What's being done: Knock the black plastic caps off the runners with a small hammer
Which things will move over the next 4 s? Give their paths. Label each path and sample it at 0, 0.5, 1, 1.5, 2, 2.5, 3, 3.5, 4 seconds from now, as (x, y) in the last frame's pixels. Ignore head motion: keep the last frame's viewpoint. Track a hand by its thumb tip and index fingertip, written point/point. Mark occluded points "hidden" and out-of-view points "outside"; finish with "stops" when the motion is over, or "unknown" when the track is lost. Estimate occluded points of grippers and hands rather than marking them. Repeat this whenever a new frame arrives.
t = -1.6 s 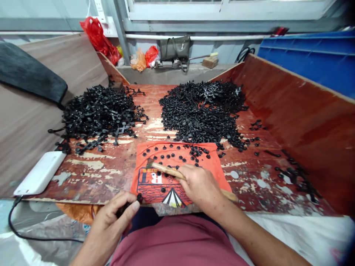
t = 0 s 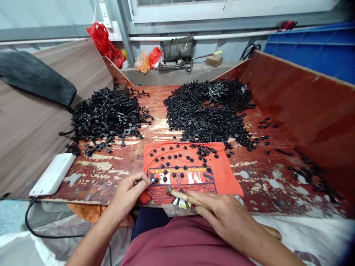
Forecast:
small hammer with green head and wooden handle: (194, 201) (196, 201) (197, 201) (192, 189) (183, 186) (182, 184) (177, 186) (199, 176) (226, 172)
left hand: (150, 180)/(146, 189) (155, 178)/(148, 187) (156, 179)/(150, 187) (156, 179)/(149, 185) (156, 181)/(149, 186) (157, 181)/(151, 186) (155, 182)/(150, 187) (155, 181)/(150, 184) (165, 92)/(163, 88)
right hand: (199, 205)/(183, 192) (200, 205)/(186, 193) (201, 205)/(186, 192) (198, 196)/(182, 179) (192, 190)/(177, 173) (191, 190)/(176, 172) (187, 191)/(171, 174) (204, 183)/(188, 163) (227, 179)/(216, 157)

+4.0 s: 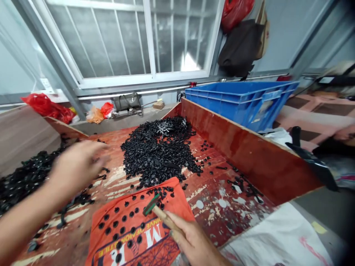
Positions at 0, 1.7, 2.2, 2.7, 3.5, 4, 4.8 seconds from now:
black plastic runner with caps: hidden (106, 230) outside outside (76, 250) (75, 244) (90, 234)
left hand: (100, 158)/(101, 151) (101, 226)/(107, 226) outside/(71, 262) outside (73, 256)/(85, 246) (72, 242)/(84, 237) (94, 225)/(89, 242)

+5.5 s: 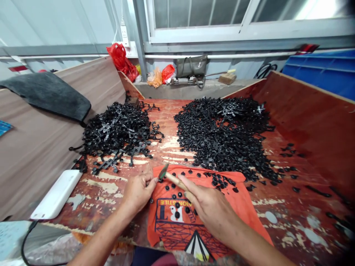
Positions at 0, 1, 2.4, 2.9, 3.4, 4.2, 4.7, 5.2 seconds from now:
small hammer with green head and wooden handle: (184, 188) (186, 182) (211, 194) (210, 195) (193, 185) (188, 178) (180, 175) (172, 172)
black plastic runner with caps: (153, 185) (154, 187) (158, 165) (160, 167) (160, 169) (158, 170) (157, 168) (162, 179)
left hand: (156, 179)/(152, 191) (158, 181)/(152, 191) (167, 170)/(159, 167) (168, 171)/(158, 168) (167, 172)/(158, 168) (163, 172)/(156, 170) (164, 171)/(152, 149) (172, 183)/(167, 177)
right hand: (188, 193)/(176, 174) (192, 189)/(180, 168) (217, 199)/(203, 179) (216, 201)/(202, 180) (199, 190)/(186, 171) (192, 186)/(179, 168) unknown

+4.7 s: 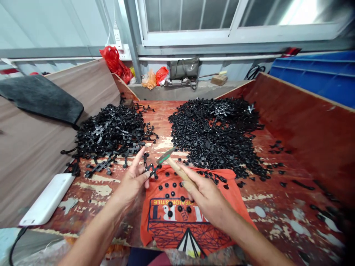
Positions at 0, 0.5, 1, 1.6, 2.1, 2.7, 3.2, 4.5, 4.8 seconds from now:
small hammer with green head and wooden handle: (172, 174) (164, 171) (197, 190) (191, 198) (181, 197) (182, 195) (176, 168) (204, 180) (196, 179)
black plastic runner with caps: (150, 168) (154, 178) (151, 186) (150, 186) (149, 187) (151, 186) (165, 173) (161, 171) (161, 171)
left hand: (155, 170)/(145, 149) (163, 181)/(159, 177) (162, 186)/(158, 190) (162, 185)/(158, 190) (162, 186)/(160, 188) (160, 184)/(156, 188) (171, 174)/(161, 166) (165, 172)/(161, 176) (164, 171)/(161, 176)

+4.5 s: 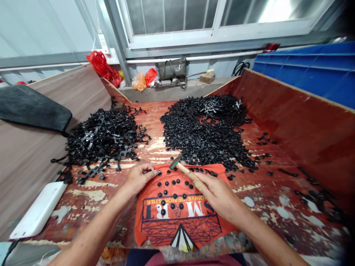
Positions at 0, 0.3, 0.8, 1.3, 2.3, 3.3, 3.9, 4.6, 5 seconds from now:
small hammer with green head and wooden handle: (192, 177) (184, 176) (178, 178) (189, 171) (187, 179) (187, 182) (186, 181) (179, 180) (177, 180)
right hand: (195, 181)/(184, 172) (189, 181)/(175, 165) (183, 183)/(170, 165) (194, 177)/(184, 159) (190, 183)/(179, 165) (193, 187)/(181, 168) (191, 186)/(178, 169) (185, 183)/(173, 164) (182, 183)/(170, 166)

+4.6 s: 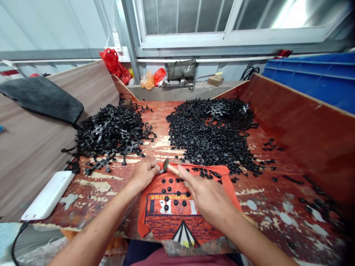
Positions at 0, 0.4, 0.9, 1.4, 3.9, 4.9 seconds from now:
small hammer with green head and wooden handle: (184, 177) (182, 177) (189, 168) (187, 181) (238, 136) (199, 213)
black plastic runner with caps: (158, 169) (157, 169) (158, 169) (149, 180) hidden hidden
black plastic runner with caps: hidden hidden hidden hidden (225, 129) (185, 187)
left hand: (158, 168)/(156, 174) (160, 168)/(157, 172) (162, 168)/(156, 171) (156, 179)/(149, 181) (174, 177)/(170, 175) (181, 180)/(176, 163)
right hand: (190, 180)/(179, 161) (187, 181)/(176, 163) (191, 174)/(180, 155) (192, 186)/(179, 167) (226, 129)/(225, 126) (205, 194)/(192, 190)

